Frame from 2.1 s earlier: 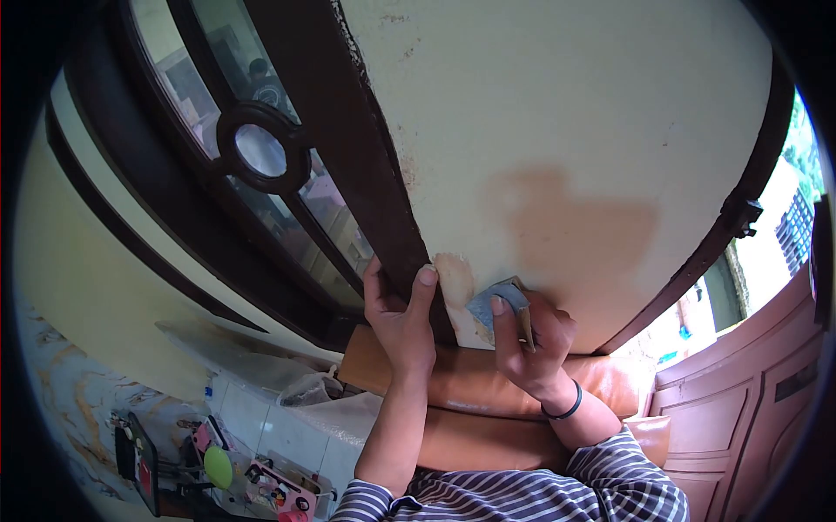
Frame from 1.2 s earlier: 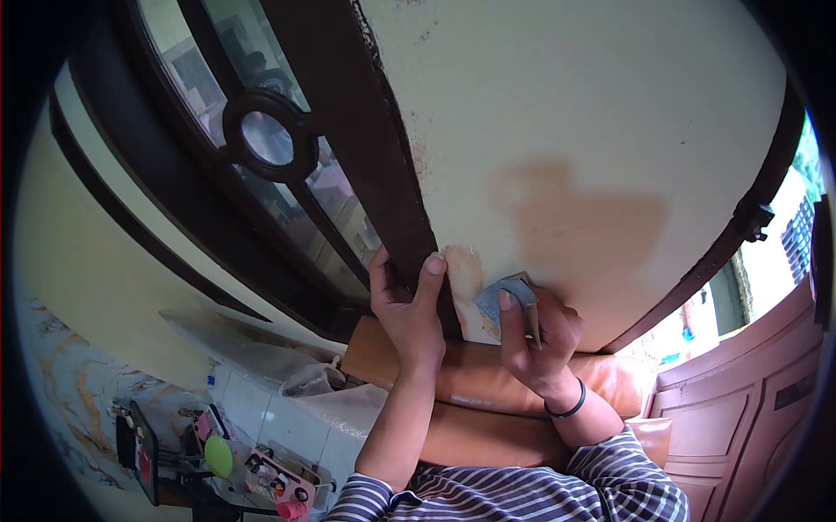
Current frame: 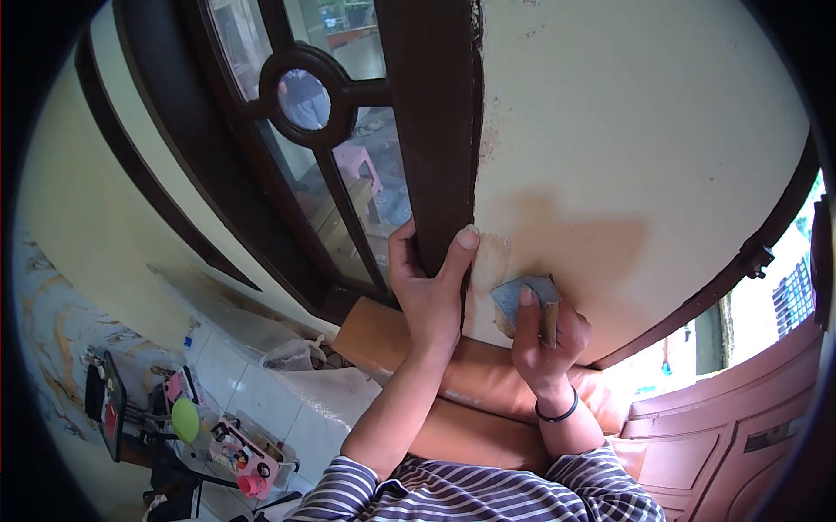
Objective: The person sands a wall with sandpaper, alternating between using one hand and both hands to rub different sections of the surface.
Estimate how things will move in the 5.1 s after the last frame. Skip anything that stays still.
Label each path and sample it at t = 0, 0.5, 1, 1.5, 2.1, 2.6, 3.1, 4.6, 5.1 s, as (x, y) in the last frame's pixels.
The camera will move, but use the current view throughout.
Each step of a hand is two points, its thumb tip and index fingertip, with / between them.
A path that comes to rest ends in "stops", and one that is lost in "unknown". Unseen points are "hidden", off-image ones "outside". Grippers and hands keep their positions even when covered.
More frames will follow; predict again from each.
folded blue-gray sandpaper: (522, 299) (522, 301) (520, 300) (488, 236) (486, 250) (488, 251) (502, 231) (440, 305) (467, 340)
left hand: (466, 230)/(431, 215) (466, 217)/(433, 212) (394, 269)/(388, 252) (415, 297)/(402, 272) (415, 298)/(404, 273) (412, 303)/(399, 276) (416, 302)/(404, 280) (414, 317)/(385, 297) (419, 332)/(413, 298)
right hand: (528, 291)/(539, 282) (526, 293)/(536, 283) (521, 293)/(533, 290) (493, 228)/(516, 255) (488, 238)/(516, 266) (489, 241)/(513, 268) (506, 222)/(530, 257) (540, 379)/(527, 378) (482, 346)/(469, 330)

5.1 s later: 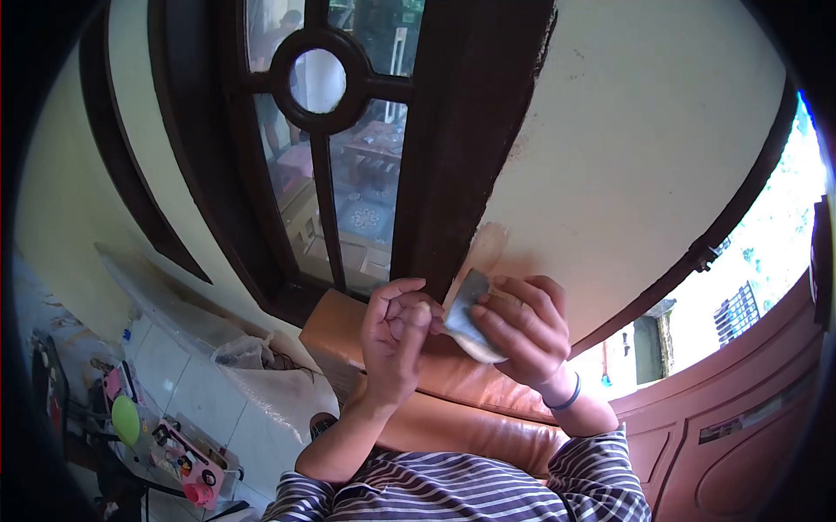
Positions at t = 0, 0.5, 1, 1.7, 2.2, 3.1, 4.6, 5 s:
folded blue-gray sandpaper: (470, 317) (498, 301) (542, 228) (541, 228) (541, 228) (543, 229) (541, 227) (561, 203)
left hand: (425, 310)/(416, 280) (446, 323)/(439, 290) outside/(135, 393) (296, 492)/(219, 355) (446, 291)/(411, 250) (446, 289)/(409, 245) (453, 277)/(416, 234) (436, 272)/(412, 238)
right hand: (481, 324)/(477, 305) (495, 311)/(496, 298) (546, 242)/(543, 231) (542, 245)/(530, 223) (538, 242)/(527, 219) (542, 243)/(527, 219) (541, 246)/(530, 215) (577, 233)/(563, 189)

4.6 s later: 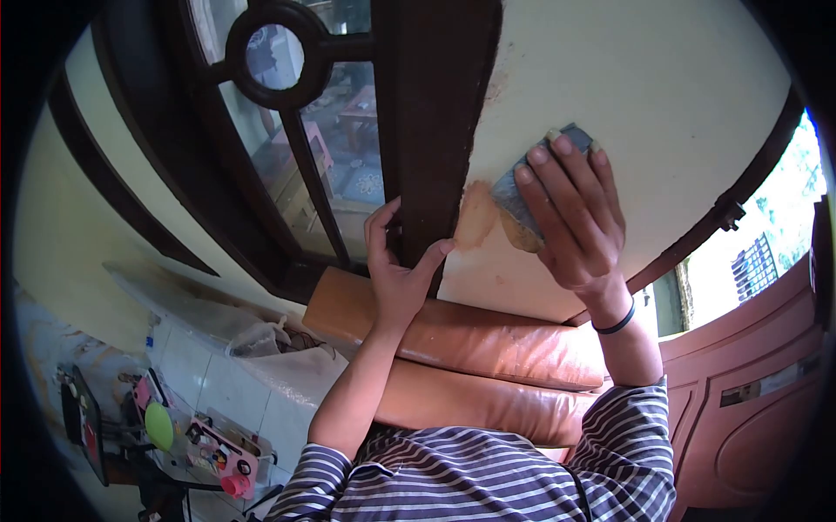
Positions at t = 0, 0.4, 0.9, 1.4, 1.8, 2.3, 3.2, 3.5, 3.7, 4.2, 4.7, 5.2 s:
folded blue-gray sandpaper: (538, 183) (560, 152) (464, 286) (542, 265) stops
left hand: (449, 244)/(403, 201) (429, 240)/(398, 206) (453, 235)/(392, 176) (483, 222)/(398, 155) (485, 217)/(401, 153) (485, 215)/(399, 153) (482, 204)/(401, 150) (480, 199)/(404, 148) (481, 206)/(402, 152) (469, 197)/(397, 151) (469, 192)/(410, 145) (466, 186)/(403, 141)
right hand: (541, 205)/(523, 170) (583, 187)/(560, 135) (476, 304)/(463, 279) (548, 283)/(532, 255) (544, 287)/(528, 257) stops

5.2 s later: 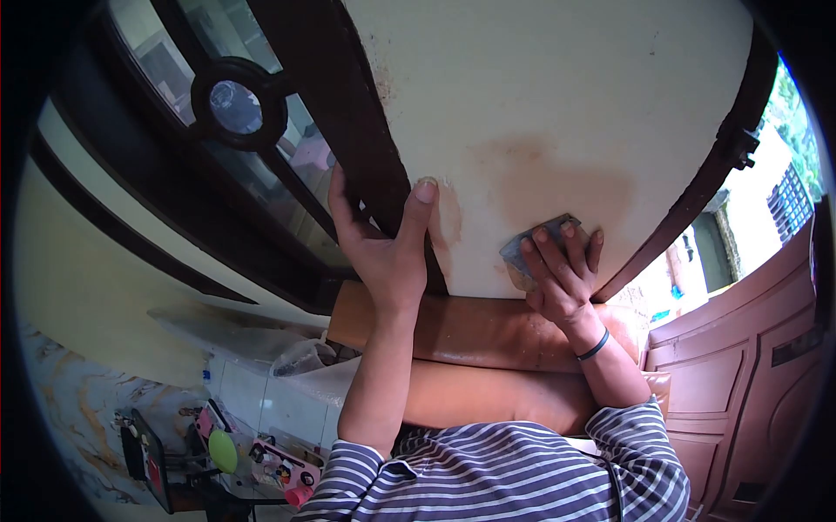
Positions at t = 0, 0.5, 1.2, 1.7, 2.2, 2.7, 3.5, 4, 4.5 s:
folded blue-gray sandpaper: (537, 248) (537, 248) (538, 248) (539, 247) (538, 248) (445, 242) (458, 217) (504, 121) (510, 127)
left hand: (419, 185)/(352, 156) (415, 187)/(352, 158) (420, 192)/(349, 163) (410, 173)/(336, 141) (433, 199)/(354, 162) (349, 218)/(316, 194) (307, 259)/(278, 237) (307, 253)/(281, 233) (311, 269)/(301, 255)
right hand: (545, 273)/(521, 244) (546, 270)/(522, 243) (547, 269)/(523, 243) (545, 271)/(522, 243) (545, 267)/(521, 241) (479, 258)/(430, 243) (497, 237)/(448, 214) (529, 184)/(491, 135) (561, 149)/(513, 102)

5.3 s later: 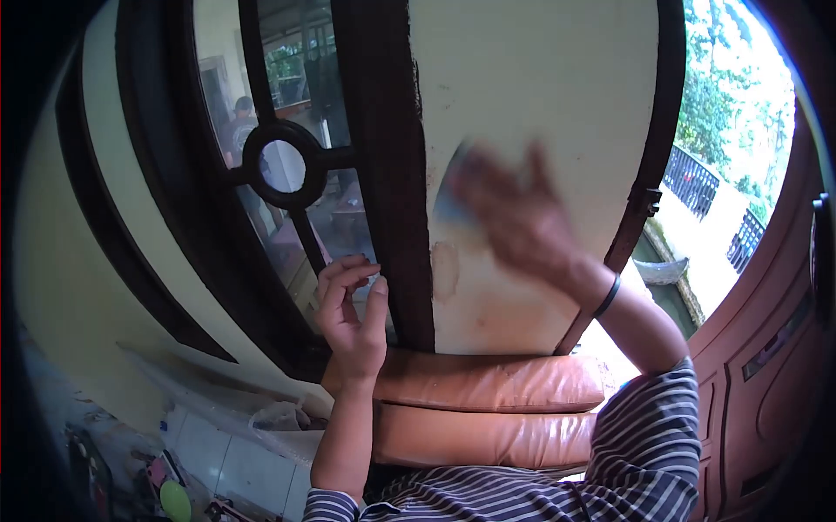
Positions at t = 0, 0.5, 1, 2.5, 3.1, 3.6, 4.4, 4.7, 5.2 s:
folded blue-gray sandpaper: (460, 187) (513, 62) (451, 240) (514, 247) stops
left hand: (374, 283)/(371, 269) (332, 299)/(324, 282) (374, 238)/(344, 206) (437, 182)/(369, 138) stops
right hand: (495, 212)/(460, 182) (548, 101)/(527, 43) (484, 253)/(444, 227) (516, 270)/(515, 237) stops

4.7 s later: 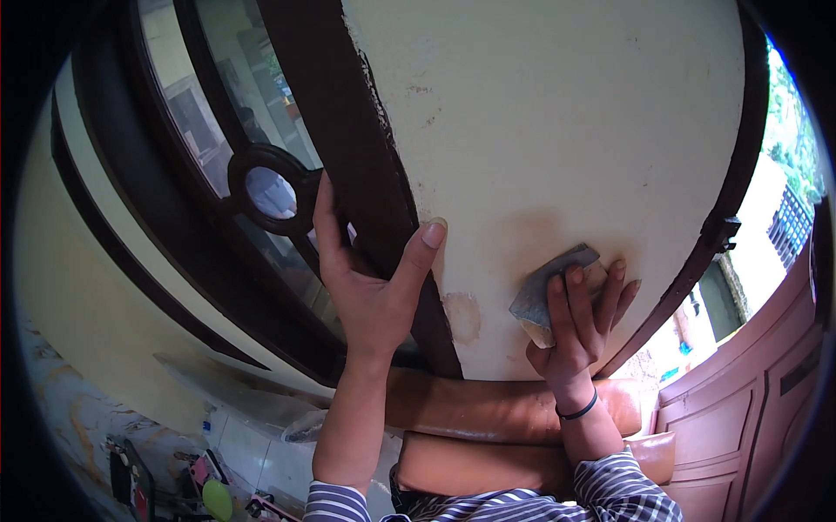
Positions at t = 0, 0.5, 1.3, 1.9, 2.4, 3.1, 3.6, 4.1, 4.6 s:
left hand: (437, 224)/(343, 163) (438, 226)/(343, 164) (407, 129)/(305, 92) (422, 126)/(314, 82) (424, 122)/(312, 82) (428, 124)/(311, 84) (432, 123)/(315, 86) (432, 116)/(310, 83) (440, 115)/(311, 84)

